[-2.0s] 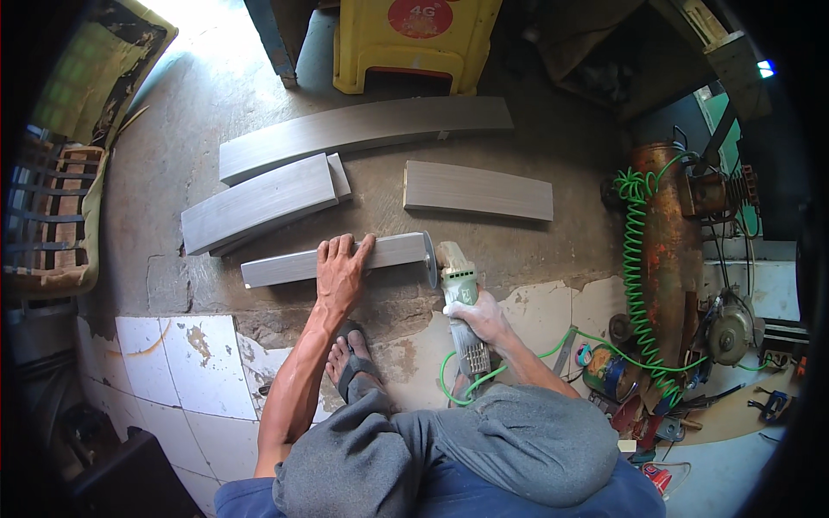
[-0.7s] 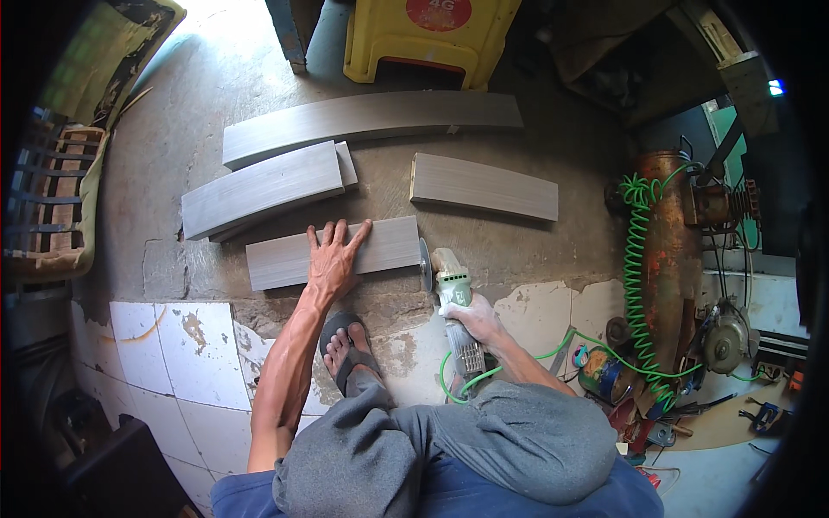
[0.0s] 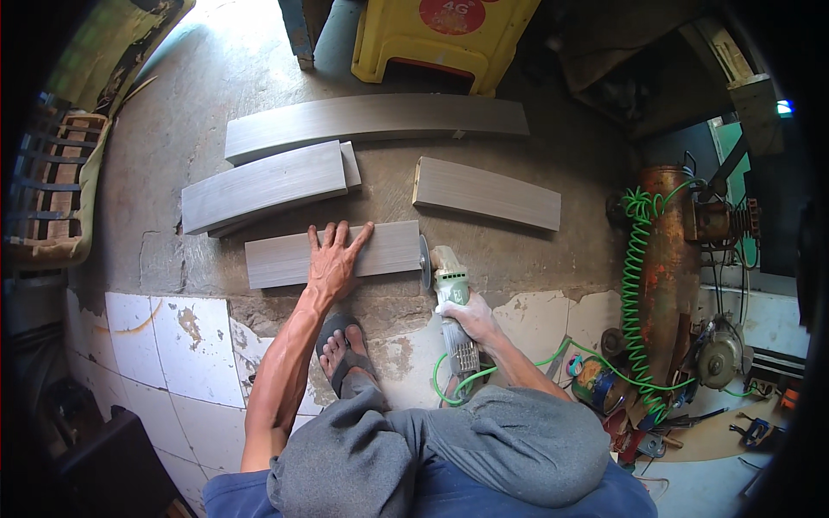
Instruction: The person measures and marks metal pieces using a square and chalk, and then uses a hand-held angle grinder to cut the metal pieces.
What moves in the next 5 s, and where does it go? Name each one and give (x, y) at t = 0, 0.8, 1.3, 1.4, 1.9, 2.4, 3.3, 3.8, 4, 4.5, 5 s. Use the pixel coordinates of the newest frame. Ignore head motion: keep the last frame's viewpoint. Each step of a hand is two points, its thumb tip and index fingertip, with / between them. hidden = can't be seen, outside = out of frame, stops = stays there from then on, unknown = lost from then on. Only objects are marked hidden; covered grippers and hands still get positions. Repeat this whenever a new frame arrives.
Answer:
angle grinder: (453, 298) (454, 288) (455, 278) (454, 275) (468, 292) (470, 295) (456, 295) (458, 289) (458, 286) (455, 301) (461, 302)
right hand: (439, 306)/(443, 297) (439, 293)/(443, 289) (439, 284)/(444, 278) (438, 282)/(444, 275) (454, 300)/(457, 293) (457, 304)/(460, 295) (441, 305)/(448, 289) (443, 300)/(450, 284) (444, 297)/(451, 281) (442, 310)/(449, 293) (446, 310)/(450, 302)

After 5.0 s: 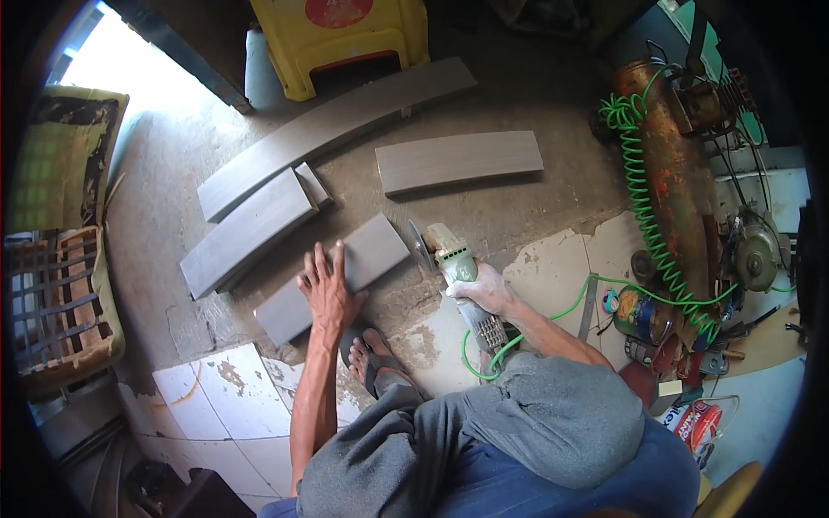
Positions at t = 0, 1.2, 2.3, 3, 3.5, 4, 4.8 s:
angle grinder: (462, 275) (452, 268) (450, 267) (449, 279) (446, 281) (452, 274) (442, 271)
short grey rectangular tube: (332, 280) hidden (327, 278) (326, 276) (321, 273) (329, 269) (308, 253)
right hand: (448, 289)/(453, 278) (438, 282)/(446, 268) (438, 280)/(446, 267) (435, 290)/(444, 270) (437, 292)/(445, 278) (443, 286)/(455, 270) (429, 280)/(442, 265)

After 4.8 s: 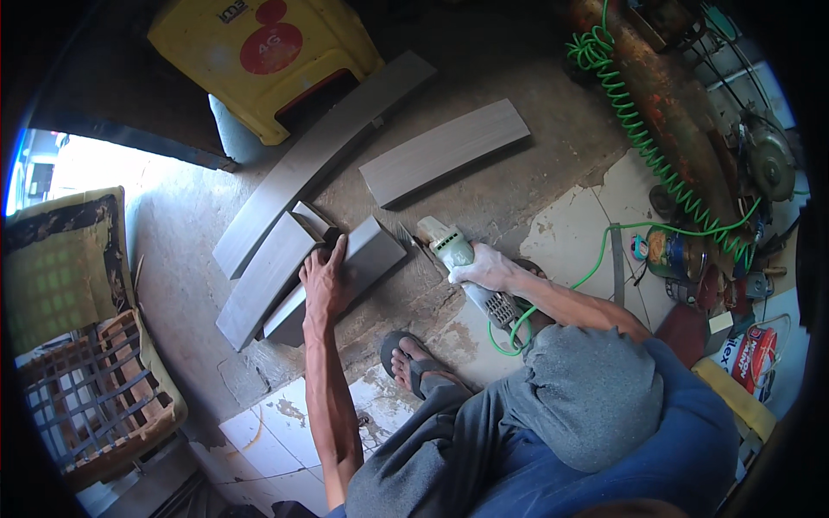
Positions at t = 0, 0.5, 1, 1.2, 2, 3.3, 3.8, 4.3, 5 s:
angle grinder: (465, 264) (474, 264) (471, 267) (472, 266) (495, 251) (500, 253) (493, 267) (486, 270) (481, 267)
short grey rectangular tube: (334, 280) (347, 289) (351, 297) (351, 299) (266, 285) (340, 262) (359, 286) stops
left hand: (360, 277)/(346, 235) (372, 301)/(362, 239) (378, 302)/(370, 245) (382, 302)/(373, 245) (219, 305)/(236, 324) (382, 251)/(367, 201) (396, 273)/(375, 229) (404, 282)/(380, 231) (406, 285)/(381, 234)
right hand: (453, 277)/(464, 257) (463, 280)/(476, 257) (460, 285)/(466, 263) (463, 286)/(466, 267) (483, 262)/(484, 254) (490, 266)/(491, 255) (481, 280)/(486, 268) (478, 283)/(482, 275) (470, 280)/(475, 268)

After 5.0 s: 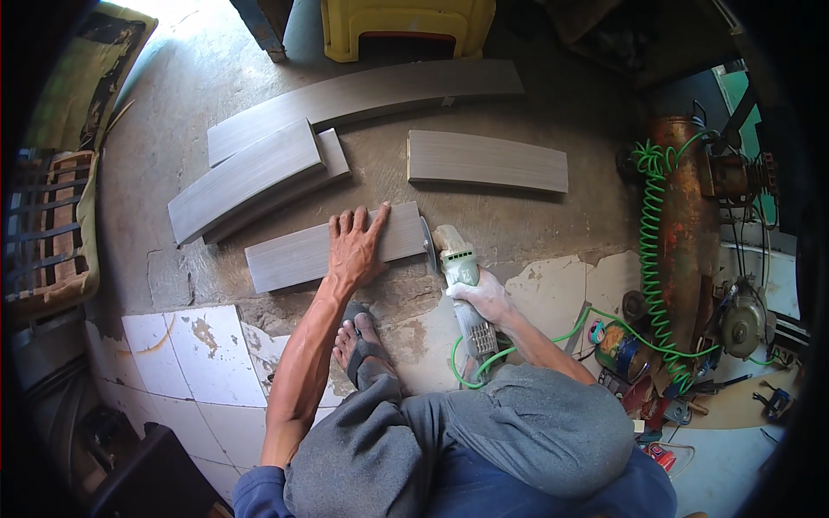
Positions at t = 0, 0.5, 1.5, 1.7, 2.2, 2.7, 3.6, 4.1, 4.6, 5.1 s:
angle grinder: (464, 280) (460, 254) (479, 277) (470, 282) (464, 284) (465, 285) (473, 278) (456, 276) (455, 272) (454, 266)
left hand: (381, 261)/(386, 200) (380, 258)/(386, 204) (353, 249)/(365, 226) (355, 249)/(364, 219) (353, 249)/(365, 221) (353, 250)/(366, 223) (363, 251)/(352, 202) (348, 260)/(361, 207) stops
right hand: (450, 287)/(455, 278) (445, 263)/(450, 258) (465, 284)/(467, 282) (455, 291)/(458, 284) (449, 295)/(455, 282) (450, 296)/(454, 286) (459, 289)/(462, 282) (442, 285)/(448, 279) (441, 283)/(450, 275) (439, 277)/(447, 268)

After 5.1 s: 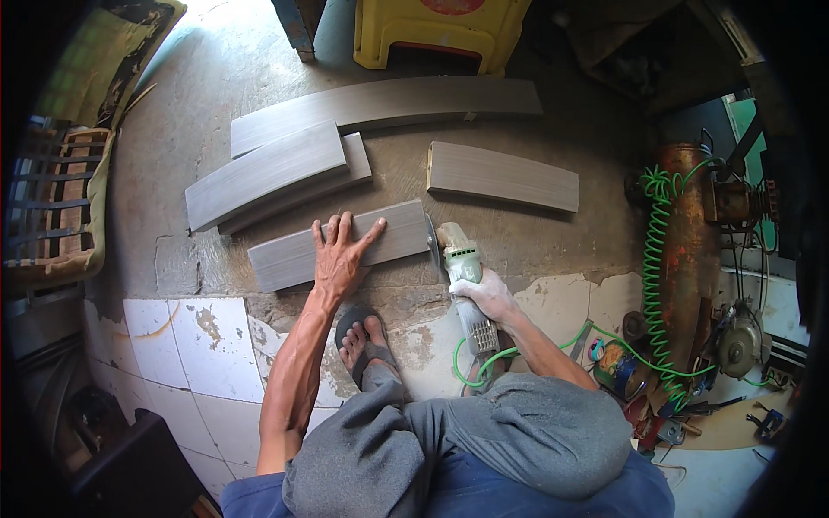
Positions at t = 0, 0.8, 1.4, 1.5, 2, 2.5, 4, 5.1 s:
angle grinder: (466, 276) (485, 269) (483, 285) (479, 283) (479, 281) (482, 282) (478, 285) (473, 266)
short grey rectangular tube: (338, 245) (349, 271) (351, 237) (349, 237) (348, 245) (351, 246) (356, 256) (356, 254)
left hand: (362, 259)/(381, 218) (376, 294)/(389, 242) (364, 244)/(373, 209) (364, 244)/(374, 208) (361, 254)/(376, 223) (360, 256)/(375, 226) (376, 275)/(395, 225) (375, 275)/(394, 225)
right hand: (452, 285)/(459, 277) (472, 278)/(473, 267) (471, 293)/(472, 286) (467, 294)/(469, 288) (467, 291)/(469, 286) (471, 293)/(473, 288) (466, 293)/(469, 290) (462, 273)/(465, 272)

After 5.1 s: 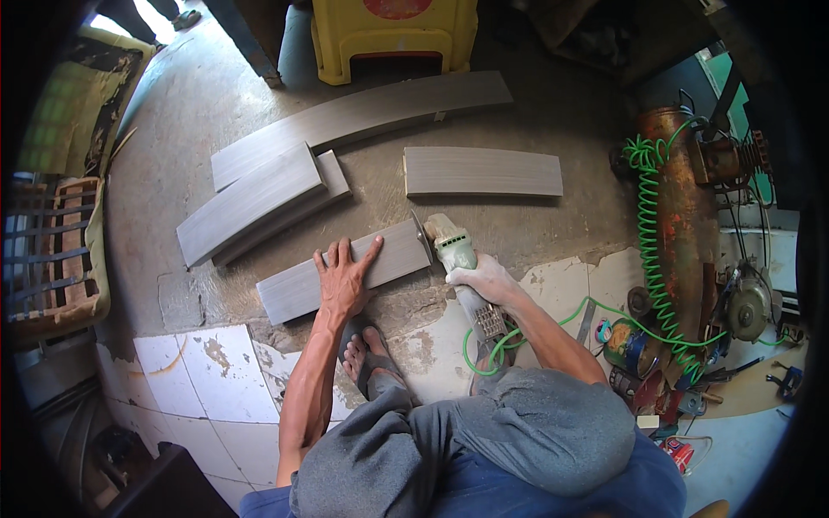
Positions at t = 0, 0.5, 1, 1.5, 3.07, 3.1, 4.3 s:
angle grinder: (462, 265) (488, 273) (488, 270) (486, 278) (572, 268) (573, 265) (504, 268)
short grey rectangular tube: (343, 271) (337, 224) (303, 207) (235, 193) (237, 200) (237, 200) hidden
short grey rectangular tube: (483, 171) (483, 171) (483, 171) (483, 171) (462, 231) (465, 229) (240, 196)
left hand: (370, 287)/(380, 235) (363, 243)/(363, 191) (303, 242)/(286, 187) (240, 173)/(238, 146) (469, 260)/(519, 230) (470, 256)/(523, 222) (175, 161)/(174, 164)
right hand: (451, 274)/(456, 272) (476, 277)/(478, 269) (478, 278)/(480, 269) (474, 286)/(475, 276) (566, 271)/(557, 268) (568, 269)/(559, 267) (501, 280)/(498, 266)

